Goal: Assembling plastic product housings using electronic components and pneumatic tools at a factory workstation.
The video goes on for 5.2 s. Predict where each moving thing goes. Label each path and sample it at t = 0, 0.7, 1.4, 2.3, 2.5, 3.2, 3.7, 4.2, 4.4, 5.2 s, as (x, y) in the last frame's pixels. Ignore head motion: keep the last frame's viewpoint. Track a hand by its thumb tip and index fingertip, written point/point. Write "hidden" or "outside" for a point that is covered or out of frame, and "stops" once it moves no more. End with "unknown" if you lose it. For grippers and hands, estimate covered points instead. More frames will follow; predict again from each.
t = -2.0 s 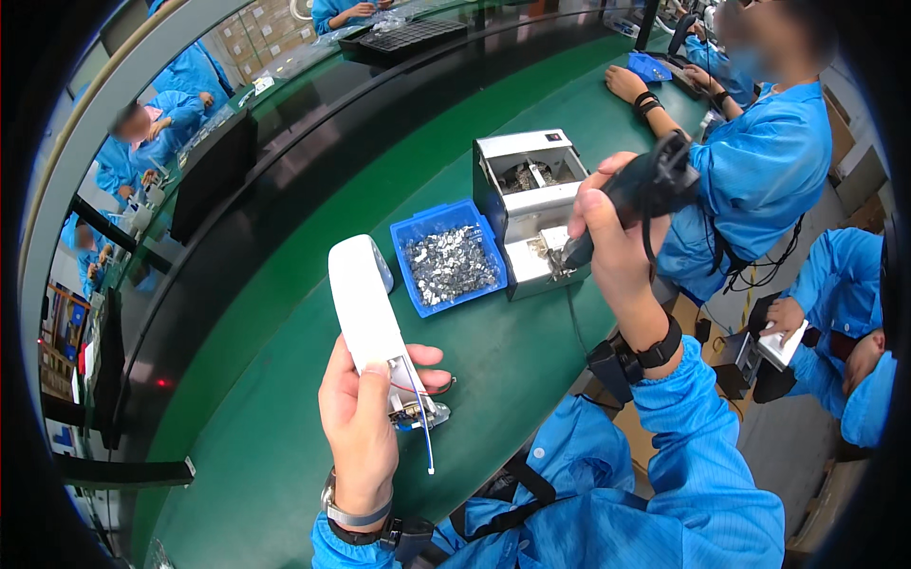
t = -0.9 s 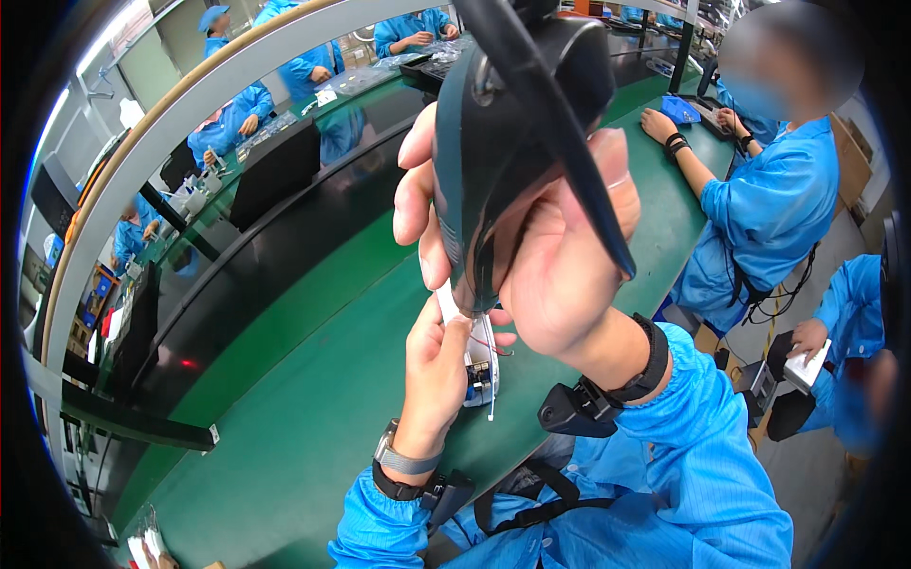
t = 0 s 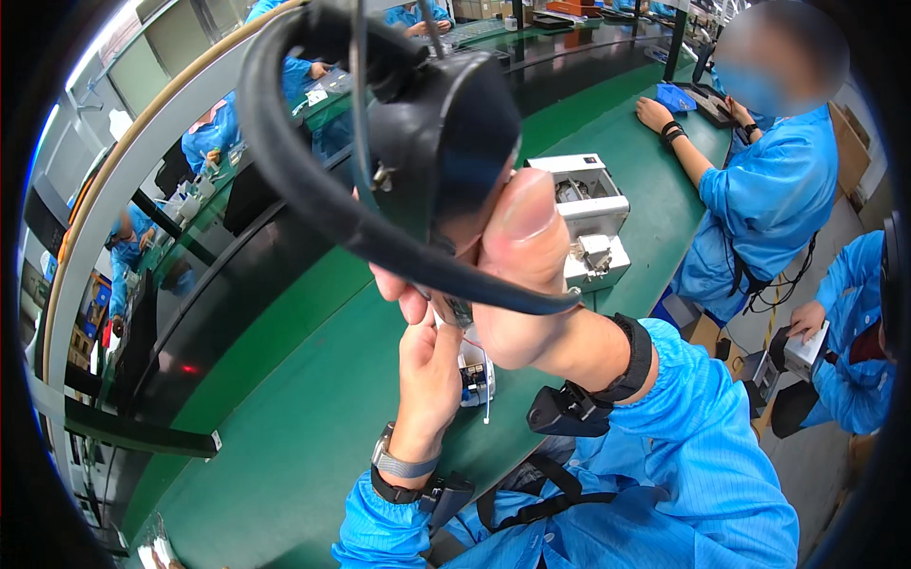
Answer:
white curved plastic headband housing: (458, 330) (467, 282) (477, 268) (472, 268) (470, 273) (492, 281) (473, 282) (461, 274) stops
dark corded power screwdriver: (441, 164) (646, 199) (649, 202) (642, 198) (634, 192) (654, 205) (678, 120) (589, 137) (584, 148) (541, 187)
left hand: (450, 318)/(460, 290) (480, 329)/(464, 289) (490, 328)/(469, 286) (487, 331)/(468, 287) (488, 330)/(469, 287) (485, 327)/(464, 284) (513, 330)/(502, 298) (515, 334)/(508, 301) stops
right hand: (575, 192)/(343, 230) (699, 209)/(613, 175) (699, 221)/(616, 181) (687, 205)/(609, 176) (679, 196)/(604, 174) (698, 215)/(592, 187) (792, 105)/(603, 32) (752, 118)/(504, 98) (737, 134)/(515, 113) (713, 160)/(468, 163)

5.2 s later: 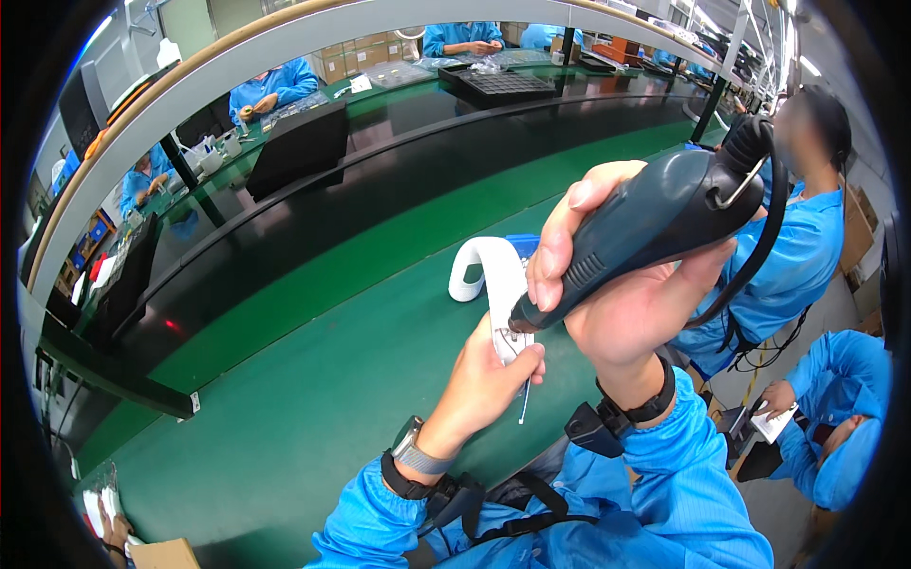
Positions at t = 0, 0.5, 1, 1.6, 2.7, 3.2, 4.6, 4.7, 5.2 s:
white curved plastic headband housing: (504, 284) (534, 341) (513, 256) (378, 257) (455, 229) stops
dark corded power screwdriver: (638, 228) (641, 213) (603, 162) stops
left hand: (542, 348)/(536, 320) (534, 349)/(525, 337) (444, 292)/(429, 305) (337, 287)/(333, 275) (385, 296)/(395, 298) (405, 302)/(406, 296) (428, 301)/(422, 285) stops
right hand: (752, 234)/(578, 192) (716, 228)/(533, 195) (607, 207)/(592, 168) (436, 326)/(425, 329) (409, 312)/(411, 311) (418, 306)/(417, 304) (440, 296)/(436, 285) stops

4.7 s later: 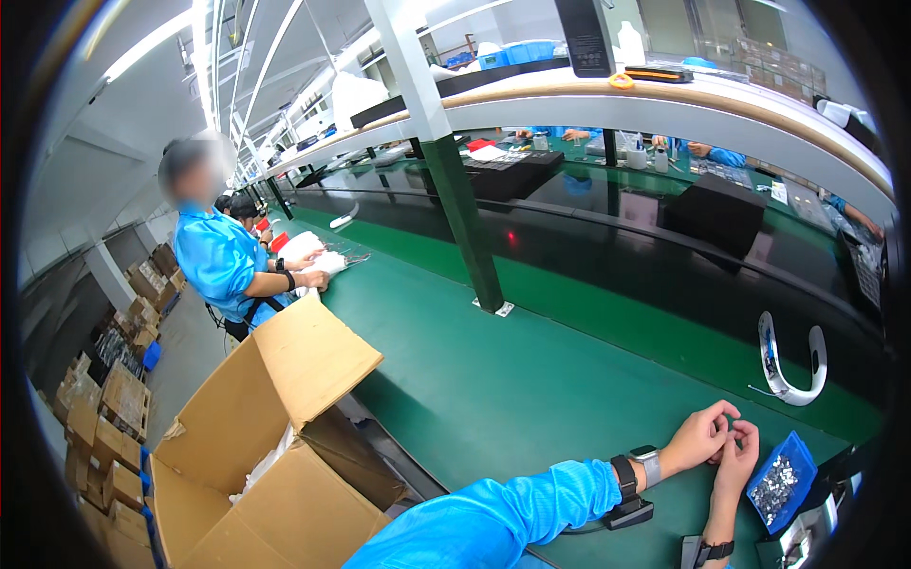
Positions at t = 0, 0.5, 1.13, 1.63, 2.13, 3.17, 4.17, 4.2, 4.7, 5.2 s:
dark gray rectangular speaker box: (587, 34) (587, 34) (587, 34) (594, 38) (563, 40) (564, 39) (560, 39) (558, 39) (560, 41) (486, 39)
left hand: (725, 432)/(734, 417) (726, 434)/(736, 419) (717, 244)/(735, 239) (612, 42)/(537, 4) (575, 54)/(563, 40) (595, 59)/(545, 30) (594, 42)/(537, 32) (592, 37)/(535, 29) (586, 13)/(532, 19) (690, 219)/(688, 171)
right hand: (732, 435)/(739, 426) (731, 436)/(736, 426) (729, 437)/(731, 426) (727, 439)/(727, 428) (725, 438)/(721, 432) (726, 439)/(727, 427) (724, 438)/(719, 431) stops

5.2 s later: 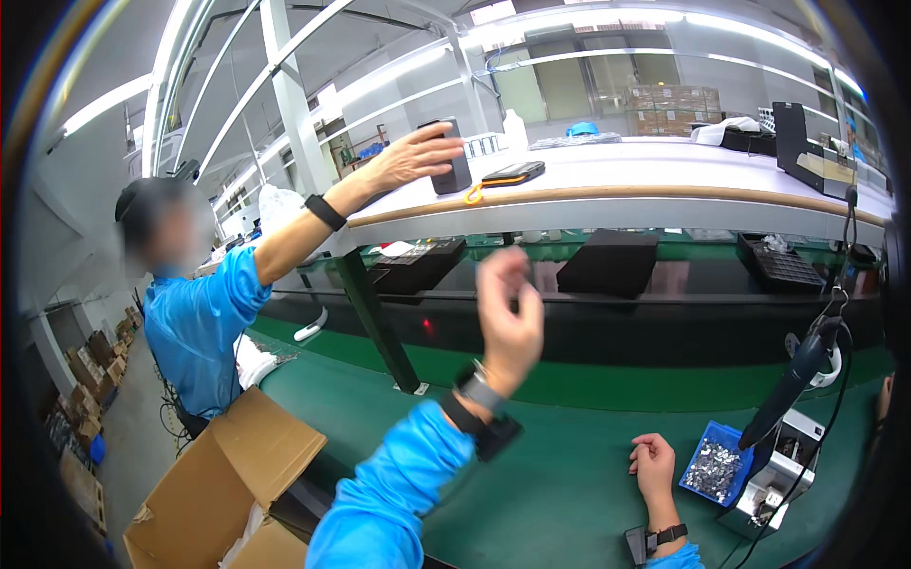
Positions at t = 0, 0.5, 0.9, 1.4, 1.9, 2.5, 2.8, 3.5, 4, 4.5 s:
left hand: (529, 289)/(520, 255) (633, 439)/(640, 434) (636, 443)/(642, 434) (633, 449)/(638, 428) (627, 444)/(631, 425) (628, 445)/(631, 425) (628, 445)/(629, 424) (632, 444)/(633, 425) stops
right hand: (641, 449)/(633, 446) (643, 451)/(642, 442) (639, 445)/(641, 438) (635, 451)/(641, 435) (658, 442)/(688, 421) (633, 447)/(634, 436) stops

